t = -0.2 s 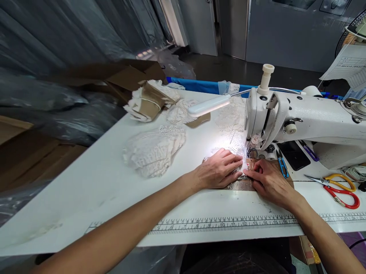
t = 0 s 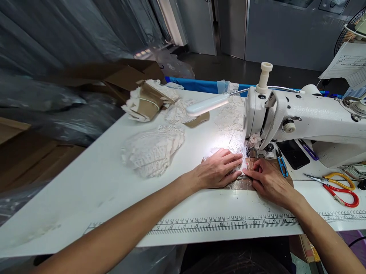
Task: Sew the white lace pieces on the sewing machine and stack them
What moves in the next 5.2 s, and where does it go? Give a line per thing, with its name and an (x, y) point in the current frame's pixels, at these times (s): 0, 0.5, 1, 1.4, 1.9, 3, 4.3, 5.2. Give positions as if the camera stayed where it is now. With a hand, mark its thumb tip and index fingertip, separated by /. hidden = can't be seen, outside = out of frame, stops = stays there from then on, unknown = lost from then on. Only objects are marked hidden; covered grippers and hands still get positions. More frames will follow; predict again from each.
white lace piece: (238, 162) (238, 163) (237, 159) (237, 158) (237, 157) (238, 153) stops
left hand: (240, 171)/(243, 164) (241, 172)/(243, 164) (241, 169)/(243, 162) (240, 168)/(244, 161) (241, 168)/(244, 160) (244, 169)/(244, 160) (240, 163)/(244, 159) (235, 162)/(245, 152)
right hand: (256, 178)/(243, 173) (256, 178)/(243, 173) (255, 177)/(242, 170) (252, 178)/(241, 168) (252, 177)/(241, 168) (255, 173)/(243, 166) (254, 171)/(244, 161) unknown

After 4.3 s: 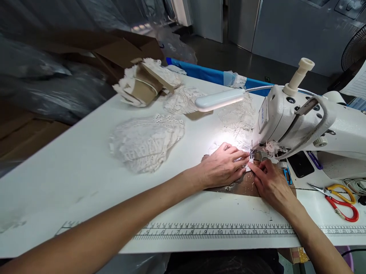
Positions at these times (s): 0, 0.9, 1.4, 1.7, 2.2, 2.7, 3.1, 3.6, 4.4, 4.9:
white lace piece: (240, 152) (242, 155) (242, 154) (242, 153) (241, 149) (240, 148) (239, 144) (239, 146) stops
blue thread snips: (287, 174) (287, 174) (287, 174) (287, 174) (287, 174) (287, 174) (287, 174) (287, 174) (287, 174) (286, 166)
left hand: (245, 167)/(248, 161) (239, 165)/(252, 155) (241, 170)/(250, 151) (243, 170)/(249, 170) (243, 156)/(244, 156) (248, 165)/(245, 165) (248, 156)/(245, 159) (249, 164)/(245, 166) (250, 166)/(245, 167) (244, 164)/(245, 169)

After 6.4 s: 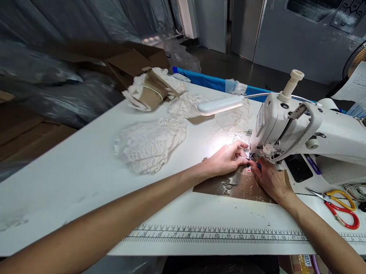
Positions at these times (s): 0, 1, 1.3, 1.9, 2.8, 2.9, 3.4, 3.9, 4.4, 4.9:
white lace piece: (237, 142) (237, 159) (242, 159) (242, 151) stops
blue thread snips: (258, 165) (267, 183) (280, 177) (284, 180) (290, 184) stops
left hand: (246, 159)/(246, 153) (240, 148)/(240, 142) (246, 157)/(245, 160) (246, 157)/(242, 162) (246, 165)/(244, 168) (246, 168)/(244, 170) (248, 168)/(242, 170) (247, 168)/(244, 168) (248, 168)/(240, 170) (243, 171)/(241, 173)
right hand: (249, 161)/(256, 165) (260, 184)/(264, 181) (275, 171)/(273, 167) (272, 168)/(266, 166) (254, 179)/(247, 170) (254, 179)/(247, 170) (261, 173)/(251, 169) (257, 175)/(248, 165) (260, 174)/(250, 164) (255, 177)/(246, 169)

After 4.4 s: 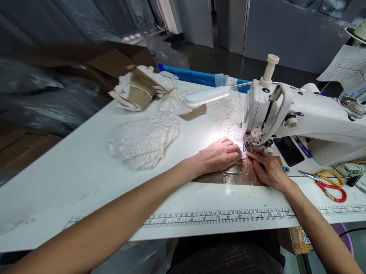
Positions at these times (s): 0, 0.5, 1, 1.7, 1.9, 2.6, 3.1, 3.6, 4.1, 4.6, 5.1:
white lace piece: (232, 139) (232, 139) (231, 140) (229, 136) (229, 135) (227, 131) stops
white lace piece: (145, 142) (145, 142) (145, 142) (145, 142) (145, 142) (145, 142) (145, 142) (141, 133) (148, 152) (196, 167) (228, 186)
left hand: (241, 156)/(234, 160) (237, 160)/(235, 162) (237, 160)/(234, 161) (236, 159)/(238, 156) (236, 159)/(238, 157) (236, 150)/(239, 151) (234, 141)/(239, 132) (161, 141)/(158, 135) (164, 153)/(165, 158) (197, 153)/(195, 157) (235, 176)/(237, 178)
right hand: (254, 161)/(244, 153) (249, 165)/(240, 159) (249, 164)/(241, 155) (258, 152)/(251, 158) (259, 148)/(257, 158) (261, 154)/(258, 158) (257, 163)/(255, 160) unknown

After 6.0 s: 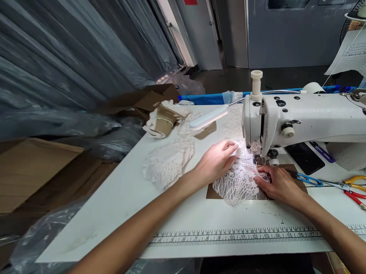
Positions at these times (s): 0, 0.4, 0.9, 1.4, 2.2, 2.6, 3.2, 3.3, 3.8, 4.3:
left hand: (235, 155)/(237, 155) (242, 159)/(247, 159) (250, 187)/(251, 169) (250, 180)/(254, 176) (248, 178)/(248, 181) (247, 178)/(250, 179) (247, 179)/(249, 182) (247, 180)/(248, 183) (248, 180)/(250, 182) (246, 175)/(247, 176)
right hand: (256, 175)/(255, 175) (260, 169)/(259, 178) (257, 175)/(263, 171) (255, 179)/(252, 181) (262, 178)/(252, 172) (260, 178)/(252, 173) (265, 175)/(255, 168) (265, 174)/(255, 169) (264, 184)/(251, 183) (263, 186)/(251, 183)

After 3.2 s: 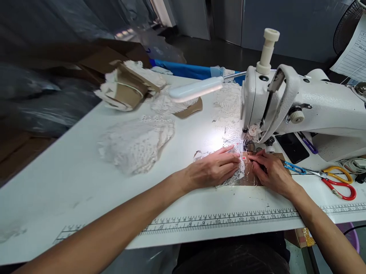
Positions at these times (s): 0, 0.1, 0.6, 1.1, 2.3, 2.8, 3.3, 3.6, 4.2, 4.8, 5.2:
white lace piece: (229, 164) (229, 165) (229, 164) (230, 162) (229, 160) (230, 156) (230, 154) (231, 153) (231, 152) (231, 148) (230, 148)
left hand: (237, 166)/(238, 170) (237, 167)/(237, 170) (237, 167)/(239, 169) (236, 162)/(237, 163) (239, 163)/(240, 160) (237, 156)/(241, 154) (237, 156)/(241, 153) (238, 156)/(241, 154) (239, 156)/(241, 155) (239, 151)/(239, 150) (237, 146)/(238, 143)
right hand: (254, 163)/(244, 156) (254, 162)/(245, 156) (253, 172)/(239, 170) (251, 173)/(239, 170) (251, 173)/(240, 167) (251, 171)/(240, 162) (250, 169)/(239, 161) (251, 169)/(240, 161) (252, 167)/(241, 160) (251, 165)/(242, 154) (258, 157)/(251, 148)

